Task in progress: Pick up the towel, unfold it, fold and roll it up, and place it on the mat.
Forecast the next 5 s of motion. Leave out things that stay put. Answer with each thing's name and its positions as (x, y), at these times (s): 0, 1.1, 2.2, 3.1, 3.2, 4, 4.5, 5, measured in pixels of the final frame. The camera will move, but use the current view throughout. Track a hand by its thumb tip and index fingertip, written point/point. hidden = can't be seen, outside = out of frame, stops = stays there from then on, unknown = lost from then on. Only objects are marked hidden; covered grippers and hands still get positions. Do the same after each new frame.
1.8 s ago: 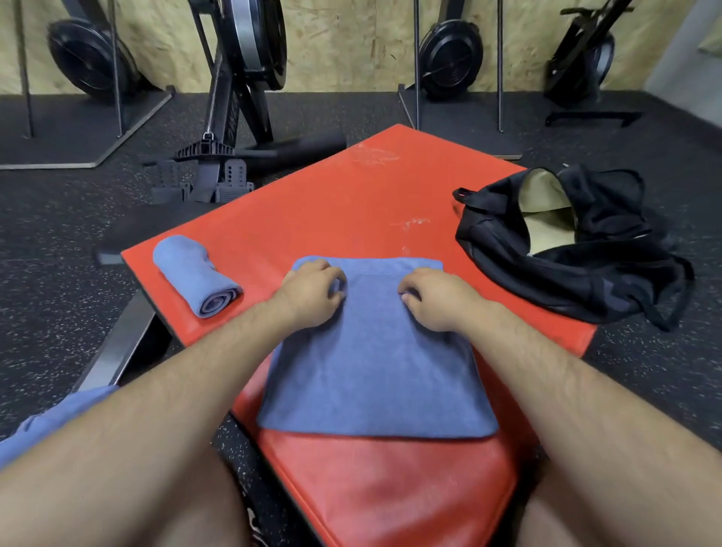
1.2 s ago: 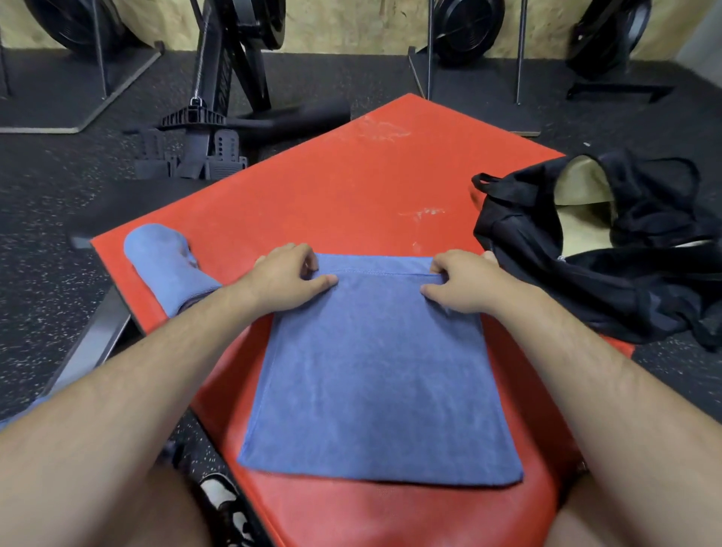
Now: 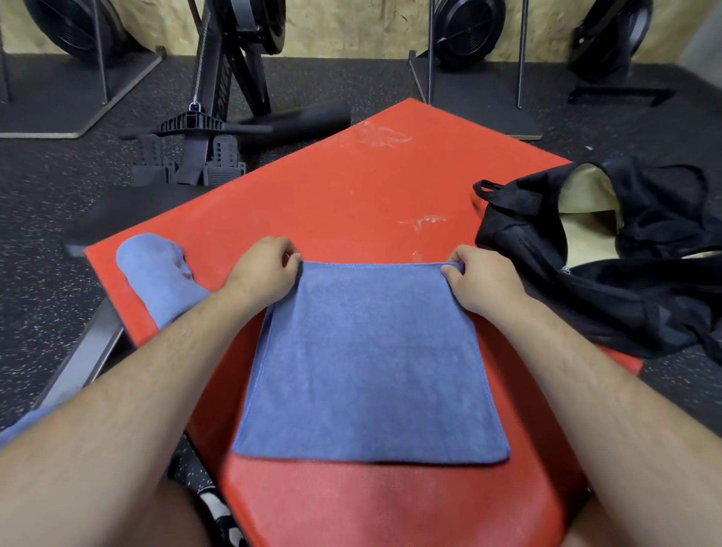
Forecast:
blue microfiber towel: (372, 361) (379, 379) (384, 321) (377, 389) (374, 377) (371, 341) (364, 342) (369, 344)
left hand: (297, 254)/(294, 260) (225, 260)/(215, 258) (241, 289)/(235, 294) (268, 340)/(261, 343) (270, 328)/(264, 332) (284, 288)/(276, 289) (351, 329)/(352, 296) (329, 314)/(326, 278)
right hand: (447, 267)/(451, 270) (552, 285)/(549, 270) (538, 309)/(528, 306) (500, 363)/(493, 363) (492, 343)/(484, 344) (464, 306)/(467, 305) (374, 334)/(379, 297) (417, 325)/(424, 289)

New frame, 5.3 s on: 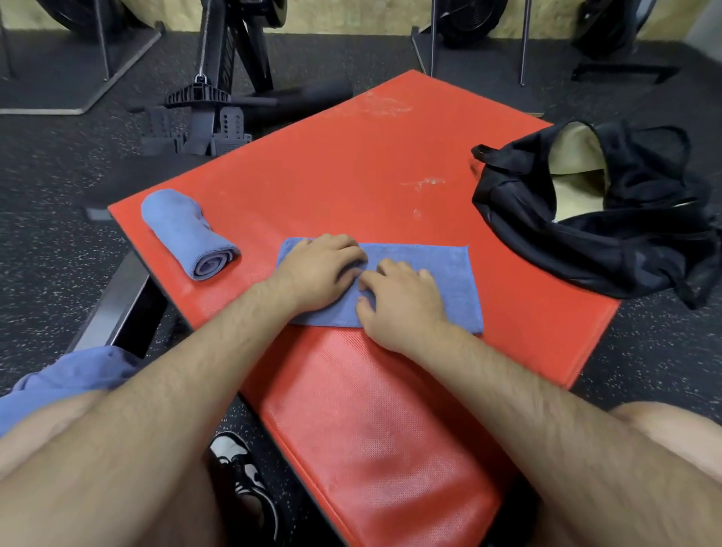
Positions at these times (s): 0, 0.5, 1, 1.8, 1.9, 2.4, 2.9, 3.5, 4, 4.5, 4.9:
blue microfiber towel: (378, 282) (383, 283) (385, 285) (386, 275) (387, 275) (385, 287) (386, 289) (396, 318) (396, 325) (393, 339) (393, 330)
left hand: (355, 270)/(362, 260) (375, 300)/(366, 295) (367, 363)/(372, 336) (375, 361)/(370, 331) (370, 359)/(369, 329) (343, 337)/(350, 330) (337, 338)/(344, 337) (349, 349)/(353, 343) (362, 372)/(354, 349) (359, 365)/(363, 352) (356, 361)/(362, 347)
right hand: (362, 293)/(366, 284) (415, 278)/(392, 266) (411, 339)/(403, 337) (403, 344)/(406, 334) (404, 343)/(408, 333) (424, 338)/(415, 329) (424, 351)/(421, 345) (445, 359)/(438, 348) (438, 389)/(436, 364) (442, 366)/(439, 364) (433, 371)/(432, 351)

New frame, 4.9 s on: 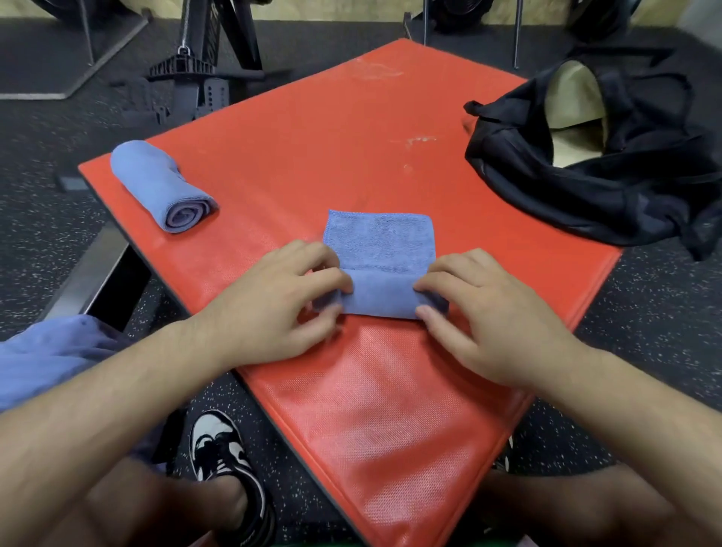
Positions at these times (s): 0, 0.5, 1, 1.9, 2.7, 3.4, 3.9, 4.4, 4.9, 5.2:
blue microfiber towel: (379, 268) (381, 291) (384, 279) (392, 287) (377, 170) (367, 69) (319, 112) (241, 112) (200, 162) (204, 170)
left hand: (339, 304)/(346, 290) (342, 307)/(349, 283) (357, 298)/(370, 269) (368, 303)/(388, 275) (365, 189)/(356, 131) (334, 72)/(339, 8) (322, 125)/(316, 48) (195, 132)/(190, 56) (167, 189)/(147, 164) (174, 186)/(155, 161)
right hand: (423, 310)/(422, 291) (431, 318)/(431, 297) (421, 294)/(413, 276) (417, 281)/(405, 273) (409, 183)/(420, 134) (401, 62)/(413, 16) (367, 93)/(384, 37) (205, 123)/(231, 63) (183, 168)/(193, 137) (191, 170)/(205, 157)

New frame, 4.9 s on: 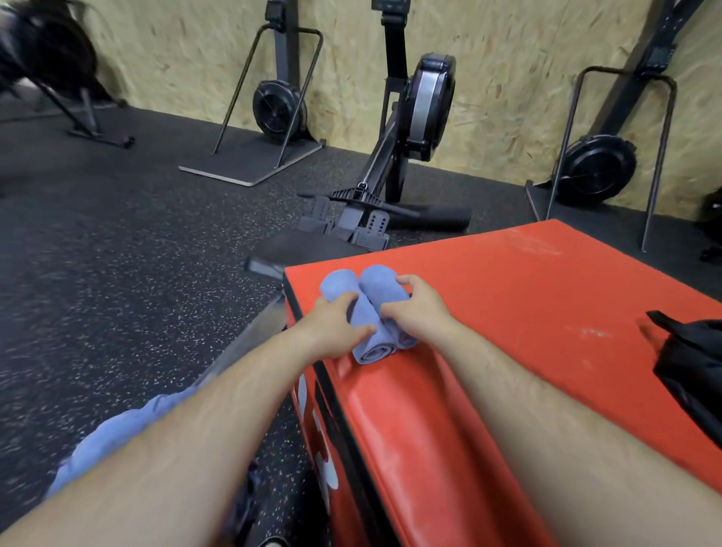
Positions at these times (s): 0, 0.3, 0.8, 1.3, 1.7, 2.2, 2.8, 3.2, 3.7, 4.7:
blue microfiber towel: (388, 300) (383, 303) (407, 302) stops
blue microfiber towel: hidden hidden hidden (123, 517) (123, 517) (123, 517) (128, 515) (131, 514) (144, 452) (611, 422)
left hand: (371, 326)/(354, 295) (375, 324)/(359, 294) (311, 313)/(305, 282) (172, 375)/(173, 343) (116, 472)/(122, 446) (59, 489)/(92, 471) (105, 478)/(133, 417) (125, 462)/(148, 406) (121, 374)/(117, 378) (603, 295)/(599, 308)
right hand: (386, 310)/(396, 283) (385, 309)/(392, 296) (319, 303)/(323, 279) (172, 369)/(181, 348) (129, 457)/(142, 431) (93, 503)/(117, 494) (168, 440)/(173, 432) (164, 432)/(168, 438) (175, 372)/(179, 360) (680, 306)/(692, 328)

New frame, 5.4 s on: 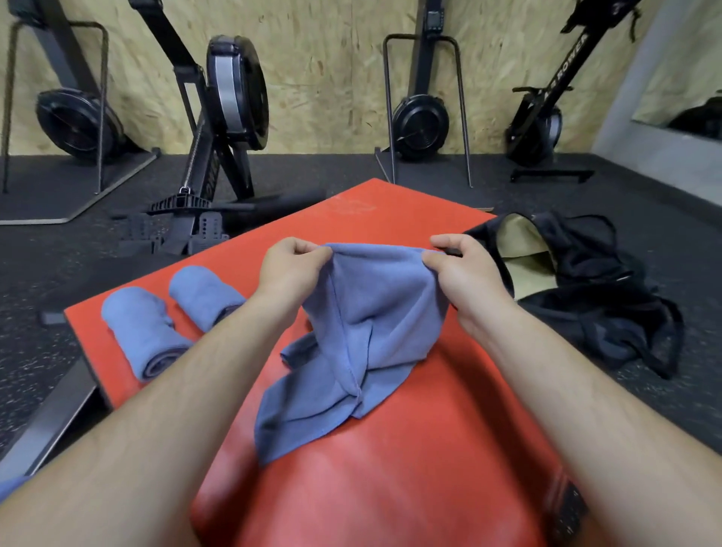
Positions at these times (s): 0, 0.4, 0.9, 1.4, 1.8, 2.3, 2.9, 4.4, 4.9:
blue microfiber towel: (359, 336) (361, 334) (360, 358) (356, 379) (369, 325) (370, 280) (367, 360) (366, 367) (374, 445)
left hand: (324, 251)/(322, 262) (271, 244)/(270, 246) (266, 259)/(270, 265) (225, 277)/(236, 279) (164, 123)/(174, 105) (44, 29)/outside (211, 151)/(208, 147) (329, 421)/(325, 411) (357, 445)/(340, 445)
right hand: (426, 252)/(432, 236) (451, 283)/(466, 257) (477, 354)/(468, 329) (458, 295)/(446, 278) (562, 118)/(549, 100) (669, 99)/outside (555, 163)/(542, 154) (419, 438)/(421, 417) (409, 470)/(431, 468)

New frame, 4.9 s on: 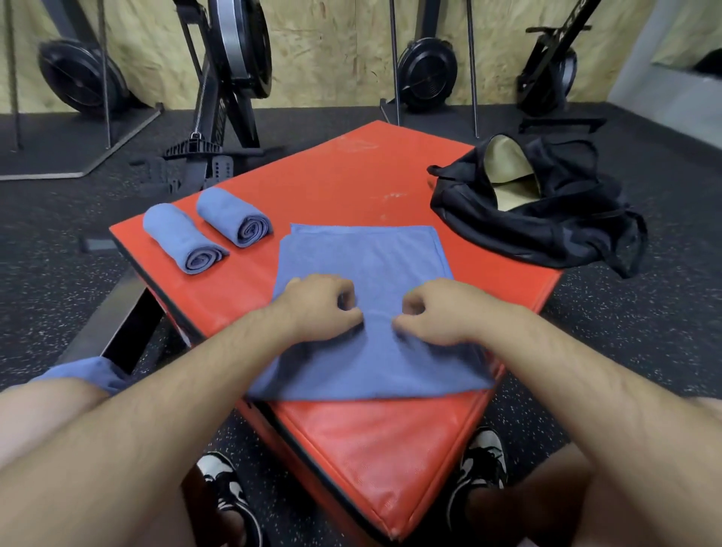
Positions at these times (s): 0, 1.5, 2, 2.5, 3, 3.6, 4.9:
blue microfiber towel: (370, 310) (370, 348) (370, 345) (371, 346) (372, 341) (368, 312) (382, 257)
left hand: (357, 309)/(343, 310) (367, 246)/(349, 243) (311, 237)/(306, 242) (307, 236)/(304, 238) (304, 231)/(304, 233) (299, 202)/(299, 202) (307, 265)/(311, 259)
right hand: (396, 323)/(414, 325) (394, 242)/(391, 232) (436, 238)/(448, 248) (443, 238)/(443, 237) (442, 239)/(444, 237) (440, 216)/(442, 208) (461, 249)/(461, 248)

